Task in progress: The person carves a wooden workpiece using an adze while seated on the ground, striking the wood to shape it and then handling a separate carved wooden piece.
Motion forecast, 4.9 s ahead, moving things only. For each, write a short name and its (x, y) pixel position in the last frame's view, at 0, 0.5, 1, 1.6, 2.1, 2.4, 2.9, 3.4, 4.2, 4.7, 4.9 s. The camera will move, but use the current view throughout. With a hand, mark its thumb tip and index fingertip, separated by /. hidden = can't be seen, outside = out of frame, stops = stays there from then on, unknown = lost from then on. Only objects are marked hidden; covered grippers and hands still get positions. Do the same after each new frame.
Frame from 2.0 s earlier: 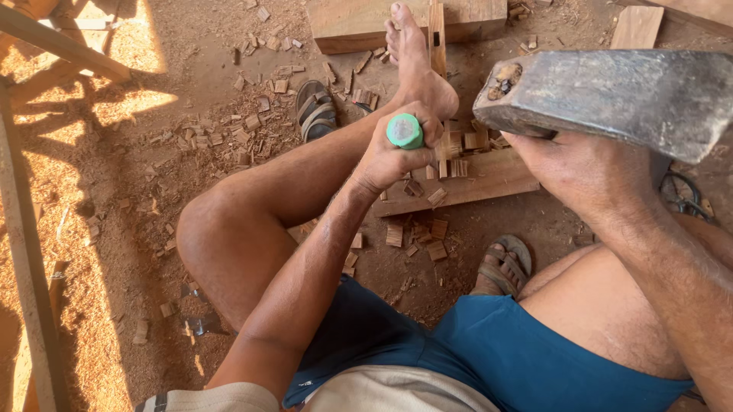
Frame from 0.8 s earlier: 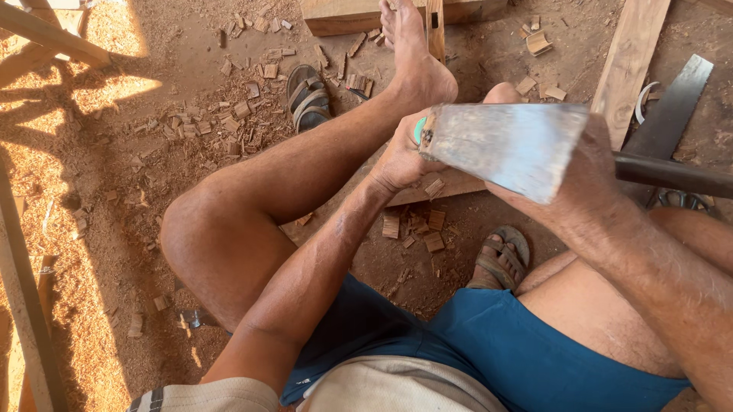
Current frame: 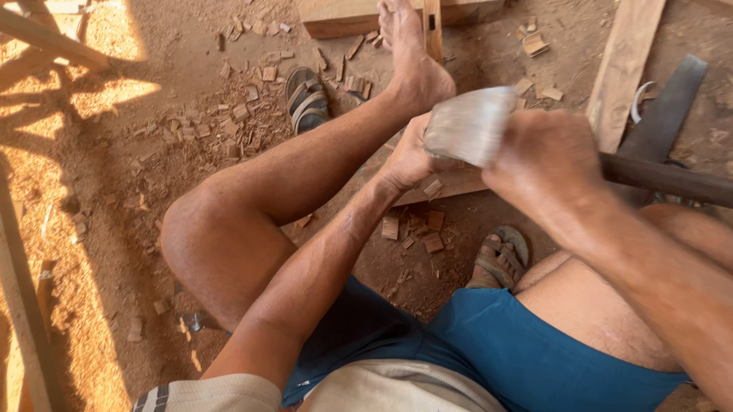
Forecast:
steel adze with dark wooden handle: (472, 128) (527, 125) (470, 143) (487, 135) (463, 135) (559, 112) (621, 64) (598, 90) (546, 136) (618, 81) (615, 74)
green-handled chisel: (421, 133) (420, 134) (423, 124) (423, 128) (424, 132) (420, 128) (467, 120) (474, 137) (456, 132) (454, 124) (452, 107)
left hand: (465, 163)/(467, 118) (441, 159)/(442, 142) (465, 148)/(460, 134) (464, 158)/(466, 125) (454, 160)/(460, 125) (456, 151)/(446, 137) (493, 142)/(480, 100) (472, 167)/(489, 145) (479, 161)/(493, 130) (470, 155)/(474, 139) (470, 135)/(466, 117)
right hand: (483, 129)/(493, 125) (495, 131)/(507, 106) (473, 138)/(492, 131) (493, 142)/(508, 153) (502, 143)/(513, 129) (528, 104)/(541, 93) (546, 114)/(560, 85) (518, 126)/(536, 97) (525, 135)/(529, 127) (548, 115)/(563, 93) (548, 117)/(559, 89)

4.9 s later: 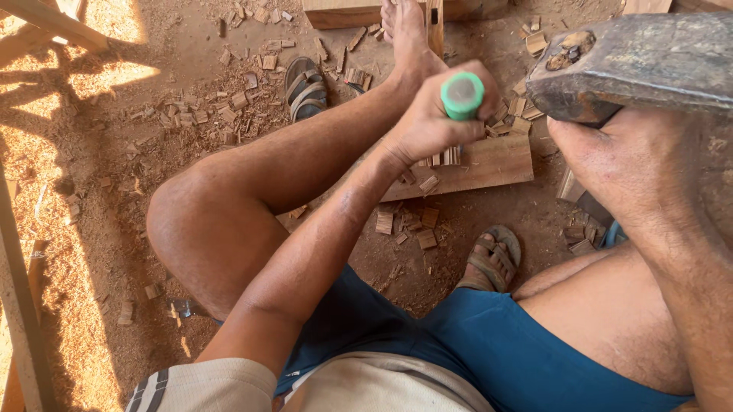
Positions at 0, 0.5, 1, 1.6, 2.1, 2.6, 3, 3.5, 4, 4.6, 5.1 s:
steel adze with dark wooden handle: (636, 66) (628, 77) (522, 124) (635, 102) outside outside (719, 144) (684, 137) (655, 131) (666, 127) outside
green-handled chisel: (462, 97) (476, 127) (458, 135) (482, 160) (612, 63) outside outside outside outside outside outside
carved wooden workpiece with mortises: (436, 48) (436, 48) (436, 48) (436, 48) (436, 48) (436, 48) (434, 72) (436, 80) (436, 55) (456, 50) (442, 64)
left hand: (478, 128)/(476, 108) (477, 155)/(486, 138) (471, 158)/(496, 129) (482, 181)/(498, 159) (708, 63)/outside outside (430, 67)/(413, 69) (421, 86)/(432, 103) (436, 77)/(428, 69) (484, 89)/(438, 66) (465, 152)/(436, 133)
right hand: (562, 109)/(576, 80) (548, 113)/(566, 93) (523, 133)/(528, 135) (549, 104)/(559, 100) outside outside outside unknown

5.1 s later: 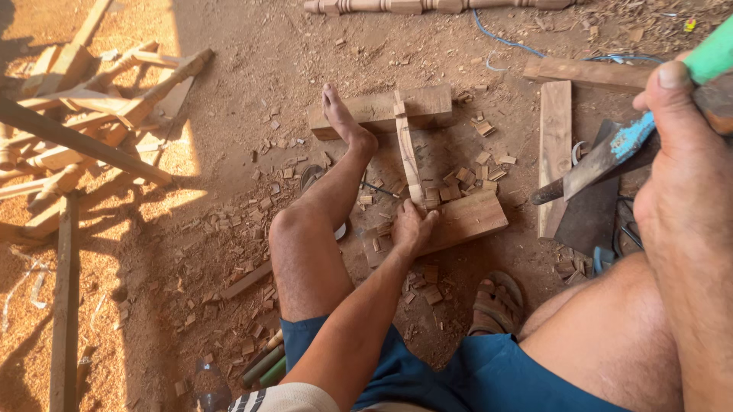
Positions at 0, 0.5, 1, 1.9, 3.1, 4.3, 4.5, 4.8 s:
steel adze with dark wooden handle: (636, 158) outside (645, 140) (553, 175) (510, 131) (458, 163) (490, 148) (449, 189)
green-handled chisel: (647, 126) (662, 91) (568, 87) (430, 161) (440, 191) (418, 191) (425, 195) (418, 198)
carved wooden workpiece with mortises: (408, 154) (407, 166) (403, 151) (389, 153) stops
left hand: (436, 215)/(413, 204) (430, 224)/(416, 219) (428, 226)/(428, 222) (443, 170)/(447, 154) (447, 211)/(453, 195) (430, 210)/(444, 185) (437, 216)/(438, 202) (432, 220)/(443, 201)
right hand: (665, 78)/(675, 76) (654, 79)/(673, 77) (556, 117)/(573, 95) (466, 155)/(467, 151) (476, 160)/(486, 160) (457, 190)/(465, 176) (441, 158)/(453, 149) (444, 186)/(452, 183)

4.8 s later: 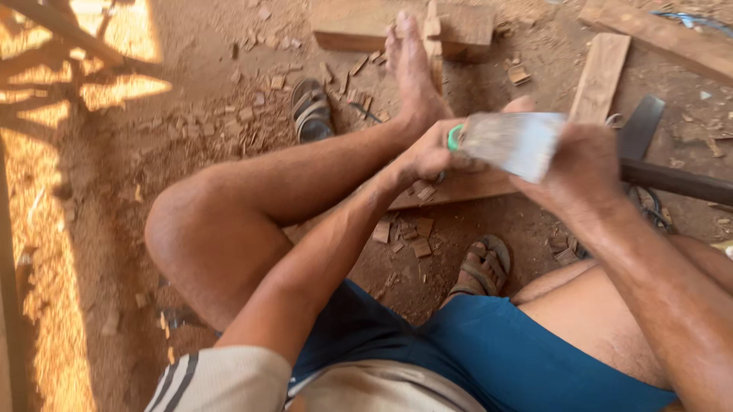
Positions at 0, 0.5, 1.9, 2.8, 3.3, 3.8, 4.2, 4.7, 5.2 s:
steel adze with dark wooden handle: (515, 142) (639, 78) (568, 125) (525, 128) (629, 75) (624, 79) (619, 84) (620, 89) (612, 100)
green-handled chisel: (456, 138) (494, 143) (469, 132) (465, 145) (499, 133) (490, 133) stops
left hand: (468, 168)/(486, 147) (504, 168)/(511, 149) (486, 164)/(502, 142) (480, 171)/(496, 149) (516, 162)/(512, 143) (498, 161)/(508, 142) stops
right hand: (511, 138)/(522, 135) (567, 116)/(585, 100) (532, 131)/(542, 120) (513, 149)/(520, 132) (553, 113)/(563, 92) (555, 113)/(565, 97) (545, 119)/(556, 99) (541, 122)/(553, 106) (538, 129)/(551, 117)

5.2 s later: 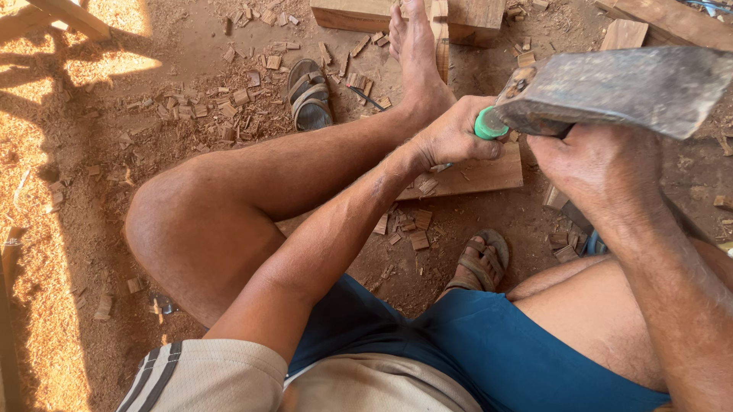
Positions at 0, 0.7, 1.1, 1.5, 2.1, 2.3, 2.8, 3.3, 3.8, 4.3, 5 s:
steel adze with dark wooden handle: (619, 92) (619, 118) (616, 116) (543, 112) (508, 115) (480, 122) (621, 65) (598, 84) (570, 111) (615, 81) (601, 106)
green-handled chisel: (488, 124) (476, 127) (473, 129) (458, 124) (448, 123) (449, 116) (453, 94) (467, 137) (459, 121) (484, 125) (477, 123)
left hand: (498, 153)/(510, 131) (482, 160)/(495, 137) (481, 160)/(494, 138) (476, 159)/(490, 137) (468, 153)/(482, 137) (467, 156)/(481, 131) (483, 104)/(468, 91) (470, 161)/(489, 140) (480, 153)/(496, 126) (487, 153)/(503, 133) (485, 151)/(508, 125)
right hand: (541, 121)/(554, 109) (520, 129)/(529, 110) (519, 114)/(543, 107) (512, 134)/(518, 111) (499, 136)/(511, 134) (493, 124)/(493, 114) (529, 100)/(545, 91) (518, 113)/(539, 94) (527, 118)/(533, 100) (514, 122)/(539, 99) (530, 124)/(546, 106)

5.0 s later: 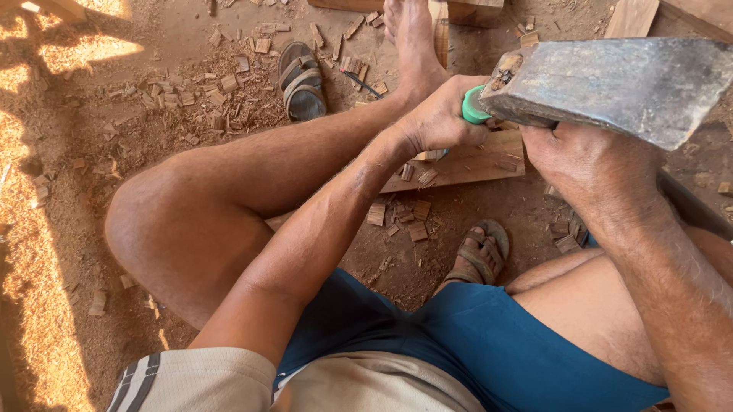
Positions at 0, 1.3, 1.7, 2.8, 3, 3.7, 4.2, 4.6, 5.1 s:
steel adze with dark wooden handle: (607, 86) (539, 109) (483, 111) (504, 121) (501, 138) (605, 54) (602, 60) (521, 104) (634, 76)
green-handled chisel: (474, 106) (459, 110) (441, 119) hidden hidden (476, 94) (474, 106) (460, 107) (477, 105)
left hand: (482, 136)/(507, 108) (482, 143)/(502, 113) (472, 145)/(485, 126) (469, 152)/(489, 130) (469, 152)/(485, 123) (491, 123)/(517, 79) (482, 139)/(509, 101) (493, 135)/(513, 99) (478, 136)/(491, 119)
right hand: (530, 107)/(547, 88) (507, 131)/(510, 115) (508, 133)/(516, 135) (492, 125)/(497, 121) (498, 125)/(500, 117) (536, 109)/(553, 82) (532, 117)/(553, 93) (509, 133)/(521, 127) (537, 103)/(561, 87)

